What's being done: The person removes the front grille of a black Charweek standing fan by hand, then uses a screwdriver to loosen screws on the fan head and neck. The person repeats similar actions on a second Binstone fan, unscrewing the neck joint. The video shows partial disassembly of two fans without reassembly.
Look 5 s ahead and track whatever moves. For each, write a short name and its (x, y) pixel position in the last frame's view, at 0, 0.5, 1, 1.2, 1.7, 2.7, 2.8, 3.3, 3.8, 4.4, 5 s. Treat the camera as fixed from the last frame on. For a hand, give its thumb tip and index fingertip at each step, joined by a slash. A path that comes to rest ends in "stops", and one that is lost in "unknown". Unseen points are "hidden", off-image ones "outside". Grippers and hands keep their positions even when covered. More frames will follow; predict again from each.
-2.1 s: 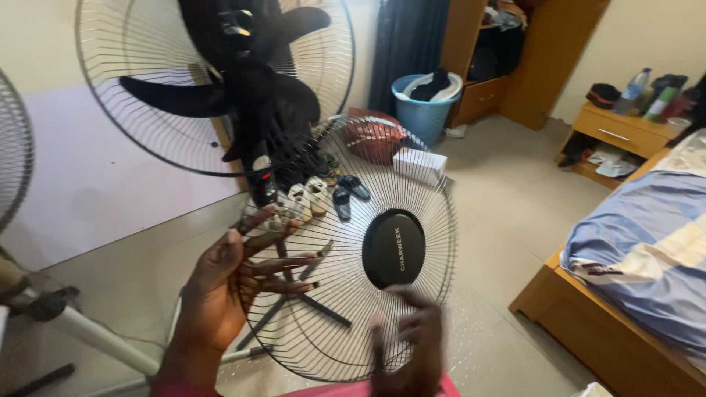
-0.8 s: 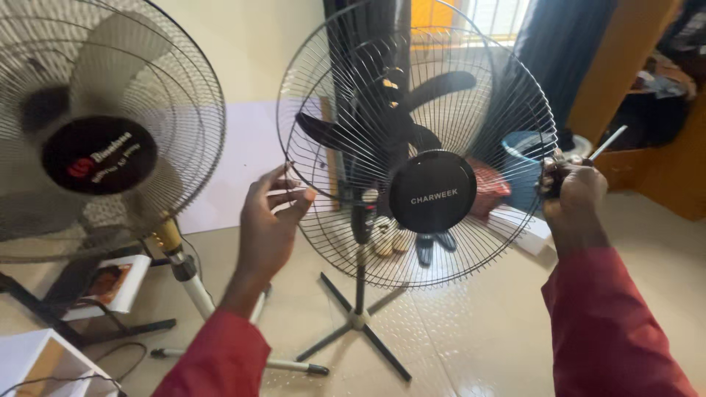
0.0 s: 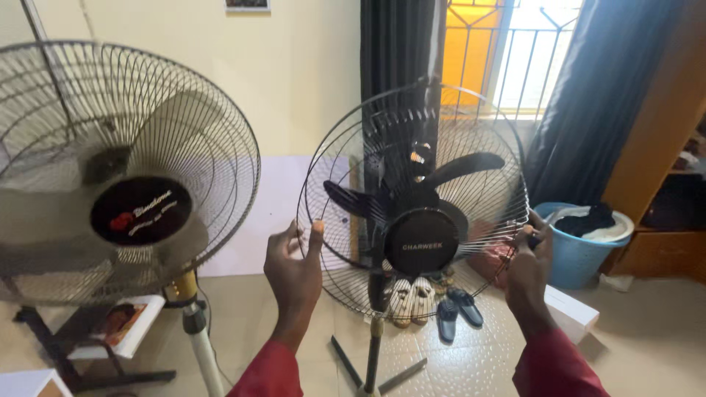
round wire Charweek front grille: (421, 239) (418, 226) (418, 218) (418, 218) (418, 218) (416, 215) (415, 216) (418, 215) (419, 216) (411, 218) (410, 219)
black-handled screwdriver: (534, 236) (531, 212) (530, 201) (530, 202) (529, 203) (530, 207) (529, 208) (534, 211) (532, 214) (526, 218) (475, 283)
left hand: (322, 224)/(297, 222) (338, 230)/(294, 216) (337, 224)/(294, 218) (338, 224)/(294, 219) (337, 221)/(297, 216) (307, 234)/(318, 239) (313, 243)/(320, 245) (322, 247)/(327, 244) (320, 247)/(361, 251) (324, 260)/(368, 261) (324, 257)/(367, 261)
right hand: (526, 225)/(524, 210) (515, 206)/(517, 190) (518, 198)/(516, 183) (517, 198)/(516, 183) (515, 199)/(517, 184) (517, 199)/(513, 194) (516, 200)/(512, 196) (520, 203)/(517, 198) (521, 205)/(511, 201) (515, 207)/(506, 196) (487, 258)/(477, 255)

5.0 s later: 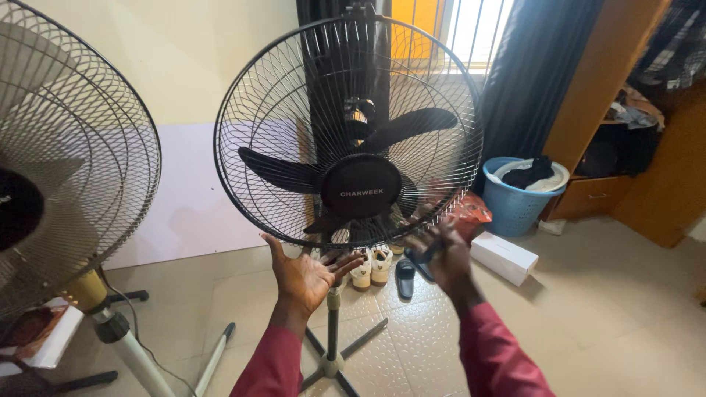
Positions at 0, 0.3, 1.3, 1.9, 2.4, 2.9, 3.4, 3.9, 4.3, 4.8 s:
round wire Charweek front grille: (361, 185) (354, 190) (346, 188) (350, 191) (340, 186) (340, 186) (338, 187) (335, 189) (331, 191) (322, 192)
black-handled screwdriver: (432, 249) (406, 263) (418, 245) (420, 241) (440, 247) (496, 187) (489, 196) (493, 199) (503, 196) (501, 199)
black standing fan: (346, 152) (346, 152) (346, 152) (346, 152) (353, 148) (360, 149) (363, 149) (359, 148) (356, 150) (349, 151)
left hand: (260, 238)/(316, 235) (257, 239)/(315, 230) (253, 236)/(310, 230) (322, 249)/(332, 239) (340, 238)/(347, 228) (343, 237)/(343, 225) (342, 238)/(346, 226) (337, 243)/(341, 232) (334, 245)/(333, 233) (317, 245)/(311, 236)
right hand: (444, 222)/(434, 219) (411, 240)/(399, 226) (405, 241)/(408, 231) (408, 237)/(412, 229) (422, 241)/(432, 227) (479, 172)/(473, 164) (477, 176)/(473, 173) (474, 176)/(472, 166) (476, 178)/(477, 171) (474, 179)/(475, 176)

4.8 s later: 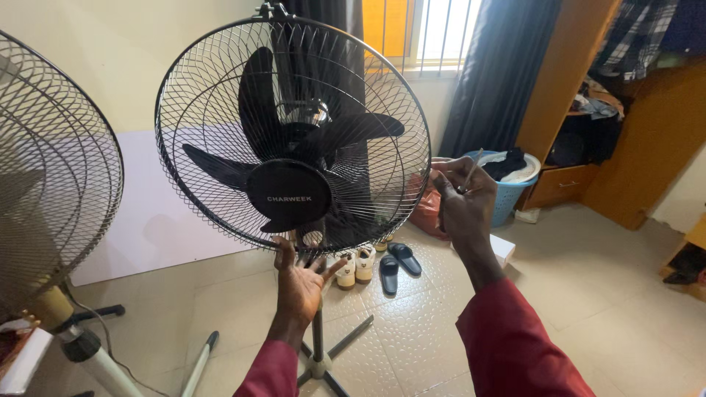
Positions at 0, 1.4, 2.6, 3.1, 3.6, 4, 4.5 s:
round wire Charweek front grille: (288, 192) (271, 190) (276, 190) (283, 187) (292, 190) (297, 182) (276, 179)
black-handled screwdriver: (460, 190) (440, 224) (436, 224) (443, 184) hidden hidden hidden
left hand: (285, 245)/(283, 237) (265, 235)/(281, 234) (277, 238)/(259, 233) (285, 234)/(265, 232) (288, 237)/(268, 229) (278, 233)/(255, 232) (253, 225)/(258, 227)
right hand: (435, 172)/(435, 169) (423, 166)/(409, 152) (423, 164)/(419, 158) (427, 164)/(429, 144) (363, 158)/(419, 84) (375, 149)/(422, 81) (381, 131)/(400, 85)

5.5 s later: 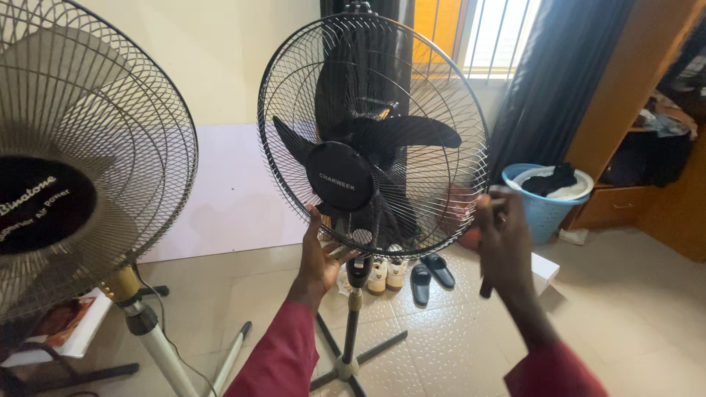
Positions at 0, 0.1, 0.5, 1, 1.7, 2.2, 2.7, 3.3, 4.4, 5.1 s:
round wire Charweek front grille: (340, 175) (340, 175) (336, 177) (327, 180) (329, 181) (331, 180) (329, 182) (295, 213) (309, 253) (350, 251)
black-handled screwdriver: (488, 281) (474, 303) (448, 323) (445, 326) (453, 283) hidden hidden hidden hidden hidden
black standing fan: (364, 140) (366, 141) (368, 144) (364, 151) (363, 147) (367, 149) (368, 154) (359, 158) (354, 164) (386, 157)
left hand: (308, 211)/(326, 216) (308, 210)/(327, 218) (307, 208)/(328, 217) (303, 209)/(330, 220) (305, 217)/(336, 220) (310, 216)/(335, 214) (308, 218)/(336, 225) (285, 244)/(314, 241) (277, 290)/(284, 280) (318, 288)/(315, 285)
right hand: (484, 198)/(487, 195) (473, 225)/(475, 220) (442, 261)/(452, 243) (466, 251)/(462, 240) (429, 261)/(477, 242) outside outside (542, 338)/(552, 327) (452, 202)/(451, 200) (512, 215)/(511, 206)

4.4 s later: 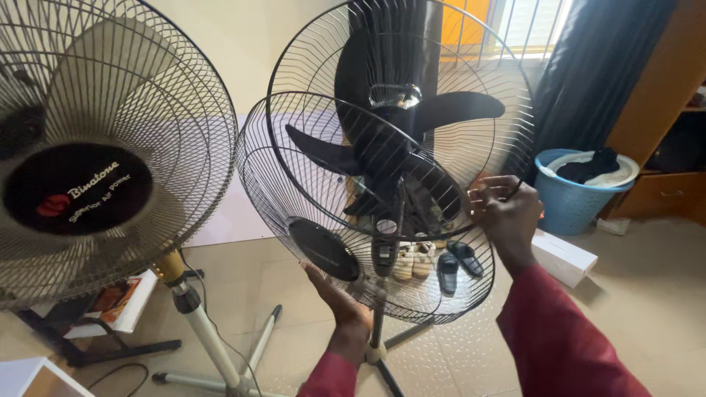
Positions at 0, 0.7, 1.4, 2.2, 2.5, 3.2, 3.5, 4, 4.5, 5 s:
round wire Charweek front grille: (336, 237) (377, 235) (419, 219) (396, 185) (397, 180) (399, 176) stops
black standing fan: (386, 143) (419, 135) (419, 135) (395, 127) (392, 124) (396, 122) (396, 121) (402, 121) (395, 123) (397, 125)
left hand: (306, 272)/(312, 264) (346, 271)/(343, 269) (292, 232)/(277, 218) (285, 189)/(283, 179) (290, 185)/(283, 175) (296, 183)/(288, 178) (290, 184)/(300, 198) (290, 195)/(306, 197) (296, 200)/(313, 196) (297, 201)/(317, 194)
right hand: (484, 186)/(482, 184) (550, 200)/(548, 191) (553, 236)/(551, 213) (516, 202)/(530, 188) (520, 192)/(522, 191) (516, 190)/(529, 184) (500, 213)/(527, 180) (499, 220)/(537, 180) (494, 216)/(533, 177) (493, 210)/(521, 186)

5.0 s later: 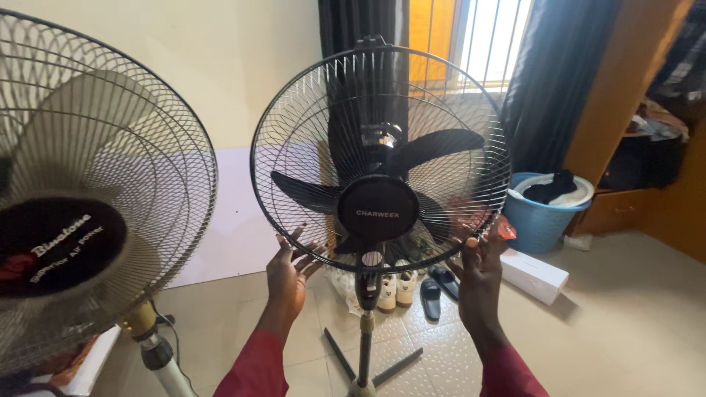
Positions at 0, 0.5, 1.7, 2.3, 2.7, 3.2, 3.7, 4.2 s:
round wire Charweek front grille: (377, 208) (374, 202) (398, 203) (398, 202) (395, 203) (401, 199) stops
left hand: (281, 239)/(300, 231) (274, 240)/(298, 231) (351, 279)/(350, 259) (366, 274)/(371, 273) (370, 273)/(369, 271) (298, 235)/(299, 215) (290, 231)/(294, 217) (289, 234)/(297, 226)
right hand: (471, 241)/(494, 215) (457, 241)/(489, 218) (470, 239)/(479, 230) stops

